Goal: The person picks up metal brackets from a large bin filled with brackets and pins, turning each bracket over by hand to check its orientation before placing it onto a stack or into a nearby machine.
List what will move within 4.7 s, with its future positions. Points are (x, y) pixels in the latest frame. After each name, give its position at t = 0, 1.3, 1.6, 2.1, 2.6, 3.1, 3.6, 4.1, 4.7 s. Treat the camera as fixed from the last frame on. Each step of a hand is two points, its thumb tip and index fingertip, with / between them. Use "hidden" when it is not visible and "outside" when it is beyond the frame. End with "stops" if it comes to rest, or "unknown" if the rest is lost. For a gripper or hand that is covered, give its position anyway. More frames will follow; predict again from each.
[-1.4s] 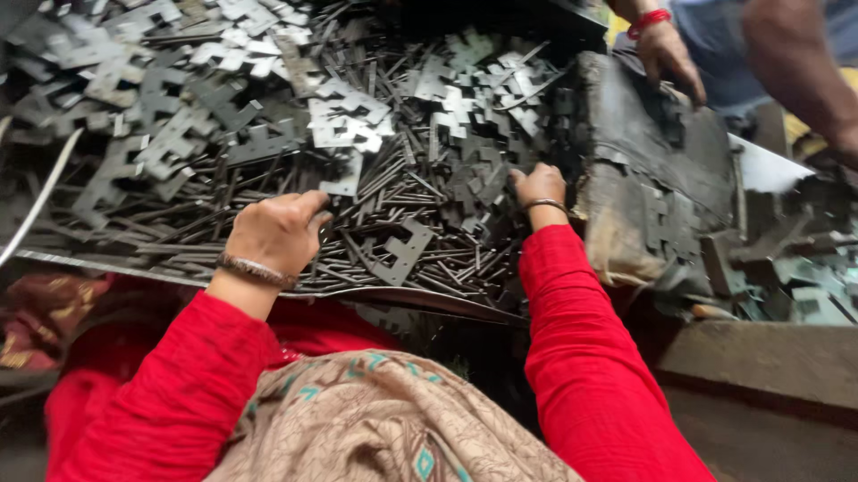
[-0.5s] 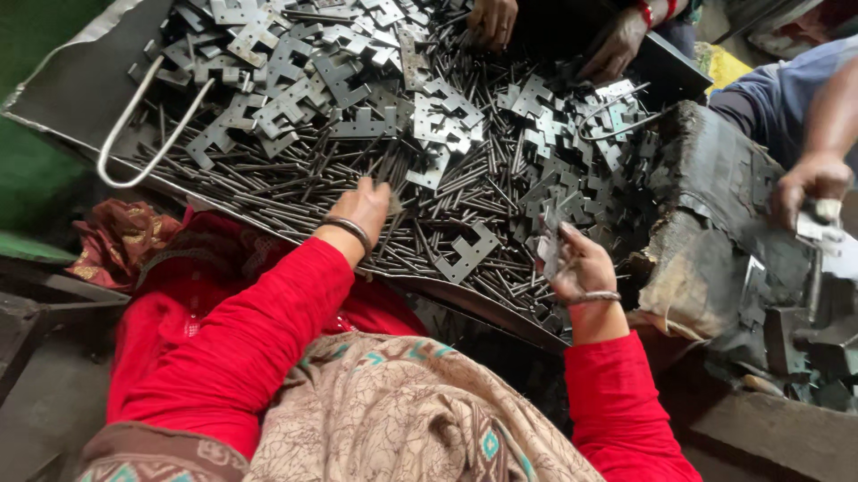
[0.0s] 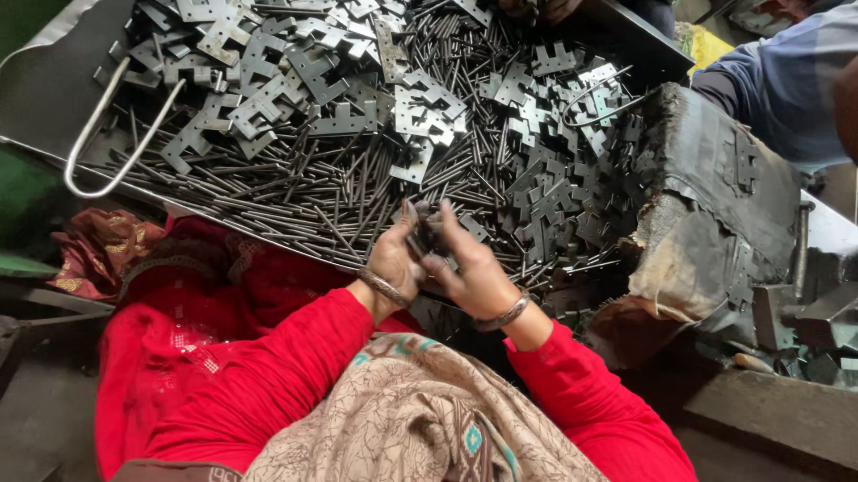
notched metal bracket: (422, 234) (707, 250) (707, 250) (707, 250) (707, 250) hidden hidden hidden hidden
notched metal bracket: (433, 232) (707, 250) (707, 250) (707, 250) (707, 250) hidden hidden hidden hidden
notched metal bracket: hidden (334, 162) (425, 243) (418, 237) (436, 237) (563, 234) (763, 234) (719, 260) (719, 260)
notched metal bracket: hidden (554, 205) (552, 233) (558, 222) (451, 238) (563, 234) (763, 234) (719, 260) (719, 260)
notched metal bracket: (412, 161) (412, 161) (412, 161) (412, 161) (412, 161) (437, 159) (421, 215) (331, 151) (414, 202)
notched metal bracket: hidden hidden hidden hidden hidden hidden hidden (544, 203) (562, 203)
left hand: (407, 206)/(431, 207) (335, 137)/(349, 118) (408, 238)/(411, 238) (398, 235)/(412, 224) (426, 201)/(446, 201) (410, 196)/(430, 157) (403, 209)/(412, 197) (336, 144)/(338, 116) (394, 213)/(398, 196)
right hand: (441, 254)/(452, 194) (539, 239)/(549, 216) (564, 233)/(582, 213) (572, 236)/(571, 214) (457, 243)/(464, 215) (570, 239)/(560, 214) (737, 254)/(762, 227) (519, 215)/(559, 195) (580, 210)/(577, 193)

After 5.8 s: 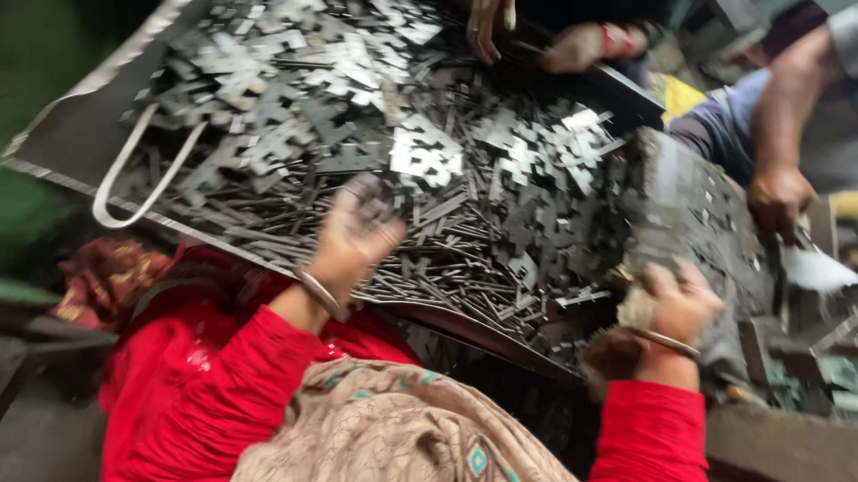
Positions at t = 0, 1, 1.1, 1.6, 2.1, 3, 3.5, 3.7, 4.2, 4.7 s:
U-shaped metal rod: (145, 171) (292, 190) (335, 180) (373, 69) (268, 20) (460, 132) (185, 139) (286, 157) (434, 184) (392, 108)
left hand: (402, 227)/(377, 180) (322, 215)/(331, 207) (358, 232)/(366, 219) (307, 153)/(286, 124) (280, 145)/(268, 112) (270, 167)/(264, 125) (263, 171)/(227, 106) (255, 170)/(230, 111) (255, 156)/(221, 121) (270, 141)/(233, 100)
right hand: (653, 272)/(659, 258) (427, 212)/(403, 212) (396, 202)/(370, 208) (397, 125)/(396, 118) (297, 74)/(324, 32) (465, 216)/(487, 154) (259, 149)/(267, 133) (344, 181)/(314, 131) (469, 244)/(466, 196) (439, 166)/(442, 110)

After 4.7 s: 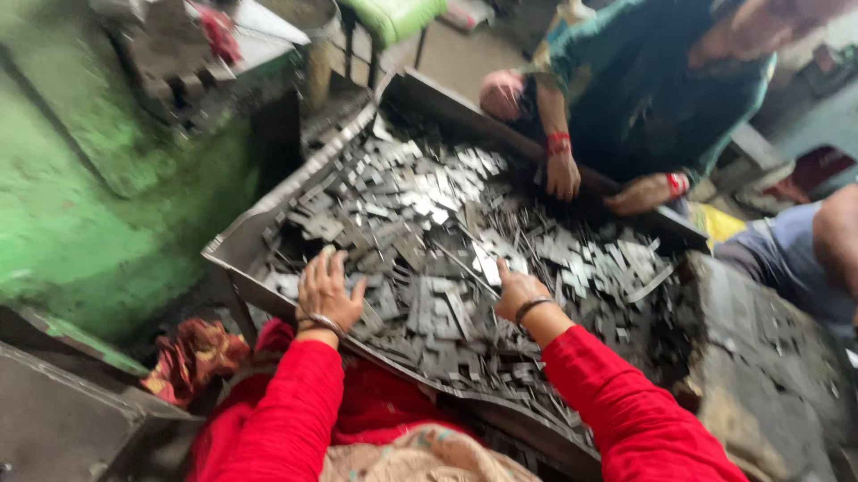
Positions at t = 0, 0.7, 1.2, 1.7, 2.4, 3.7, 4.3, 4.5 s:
U-shaped metal rod: (463, 254) (582, 357) (566, 333) (584, 412) (677, 346) (685, 370) (648, 399) (620, 428)
left hand: (364, 280)/(342, 250) (471, 392)/(463, 326) (479, 404)/(480, 337) (504, 397)/(500, 344) (502, 396)/(499, 350) (504, 398)/(501, 353) (516, 403)/(515, 359) (515, 402)/(515, 356)
right hand: (501, 300)/(502, 253) (598, 432)/(613, 376) (597, 397)/(596, 353) outside/(608, 436) (646, 370)/(667, 386) (662, 388)/(694, 413) outside/(673, 454) outside/(657, 472)

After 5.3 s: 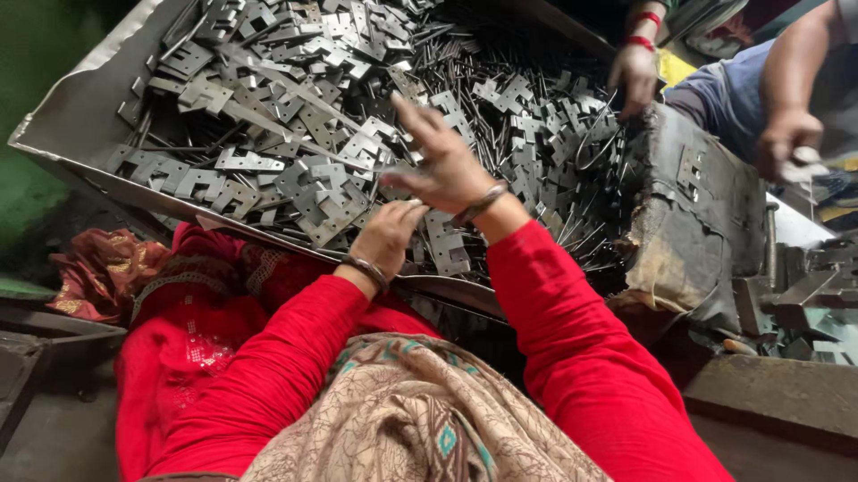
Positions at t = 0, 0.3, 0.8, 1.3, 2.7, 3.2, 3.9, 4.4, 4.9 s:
U-shaped metal rod: (288, 107) (192, 143) stops
notched metal bracket: hidden (423, 229) (364, 204) (354, 201) hidden hidden hidden hidden hidden
notched metal bracket: hidden (495, 227) (497, 225) (494, 246) hidden hidden hidden hidden hidden
notched metal bracket: hidden hidden hidden hidden (419, 219) (423, 197) (463, 241) (692, 234) (696, 277)
notched metal bracket: hidden hidden hidden hidden (465, 210) (501, 215) (467, 239) (692, 234) (696, 277)
notched metal bracket: hidden hidden hidden hidden hidden hidden (410, 248) (408, 227) (407, 182)
left hand: (403, 228)/(418, 210) (423, 233)/(429, 218) (355, 198)/(349, 187) (372, 224)/(372, 156) (407, 216)/(411, 209) (426, 195)/(426, 198) (480, 251)/(467, 237) (436, 276)/(430, 263) (429, 198)/(418, 182)
right hand: (380, 182)/(391, 98) (478, 245)/(481, 202) (524, 227)/(526, 218) (508, 259)/(527, 222) (459, 238)/(446, 194) (511, 209)/(507, 195) (481, 270)/(489, 239) (683, 264)/(704, 239) (503, 280)/(503, 254)

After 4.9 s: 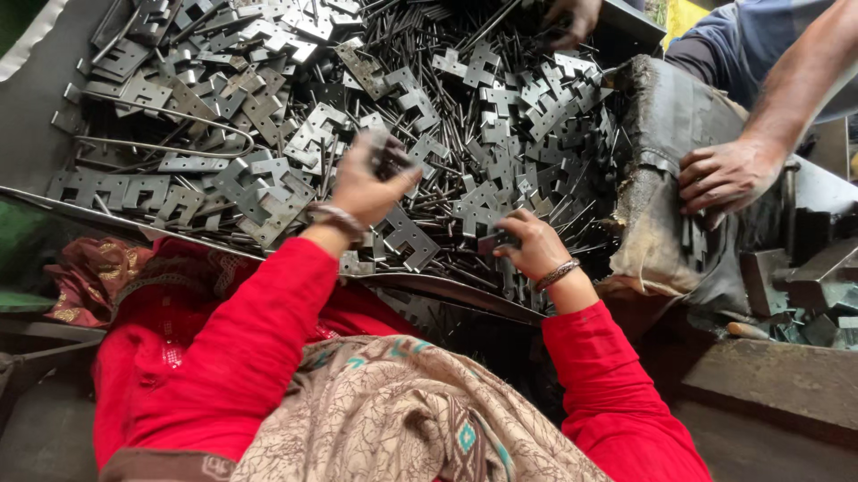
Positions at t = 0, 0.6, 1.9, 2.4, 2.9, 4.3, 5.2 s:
notched metal bracket: (386, 154) (351, 134) (678, 181) (684, 193) hidden hidden hidden
notched metal bracket: (496, 241) (561, 210) (677, 181) (684, 193) hidden hidden hidden
notched metal bracket: hidden hidden (447, 230) (384, 176) (427, 230) (706, 192) (711, 214)
notched metal bracket: hidden hidden hidden (473, 214) (502, 219) (706, 192) (711, 214)
left hand: (413, 170)/(401, 154) (374, 136)/(373, 118) (420, 233)/(421, 208) (384, 201)/(377, 151) (409, 216)/(407, 210) (414, 221)/(418, 208) (415, 222)/(414, 221)
right hand: (497, 250)/(496, 223) (559, 216)/(578, 185) (663, 196)/(670, 168) (470, 246)/(468, 202) (508, 232)/(513, 217) (693, 204)/(714, 175) (546, 221)/(545, 199)

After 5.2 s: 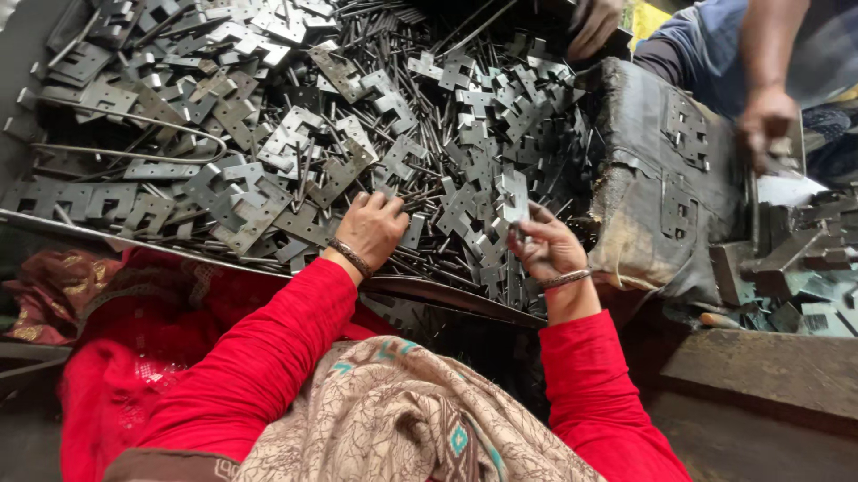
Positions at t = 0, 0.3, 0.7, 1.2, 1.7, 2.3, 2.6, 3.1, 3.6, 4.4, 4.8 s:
notched metal bracket: (409, 230) (410, 226) (346, 202) (482, 215) (654, 183) (653, 198) (653, 198) hidden hidden hidden hidden
notched metal bracket: (513, 198) (462, 216) (478, 223) (482, 215) (654, 183) (653, 198) (653, 198) hidden hidden hidden hidden
notched metal bracket: hidden hidden hidden hidden (362, 148) (375, 208) (388, 210) (392, 237) (599, 185) (664, 212) (664, 212)
notched metal bracket: hidden hidden hidden hidden hidden (507, 234) (524, 220) (465, 218) (599, 185) (664, 212) (664, 212)
notched metal bracket: hidden hidden hidden hidden hidden hidden hidden hidden hidden (387, 169) (406, 225)
notched metal bracket: hidden hidden hidden hidden hidden hidden hidden hidden hidden (452, 227) (497, 214)
left hand: (395, 225)/(394, 223) (397, 219)/(396, 216) (374, 197)/(384, 196) (430, 238)/(415, 201) (334, 171)/(334, 151) (366, 206)/(367, 202) (376, 207)/(375, 200) (387, 206)/(407, 197) (314, 201)/(314, 175) (362, 168)/(340, 153) (403, 232)/(409, 221)
right hand: (524, 222)/(522, 199) (478, 237)/(473, 209) (486, 239)/(486, 206) (490, 233)/(489, 200) (642, 209)/(657, 168) (495, 243)/(505, 234) (544, 212)/(548, 189) (467, 224)/(468, 194) (606, 200)/(609, 173) (446, 246)/(442, 212) (519, 216)/(519, 201)

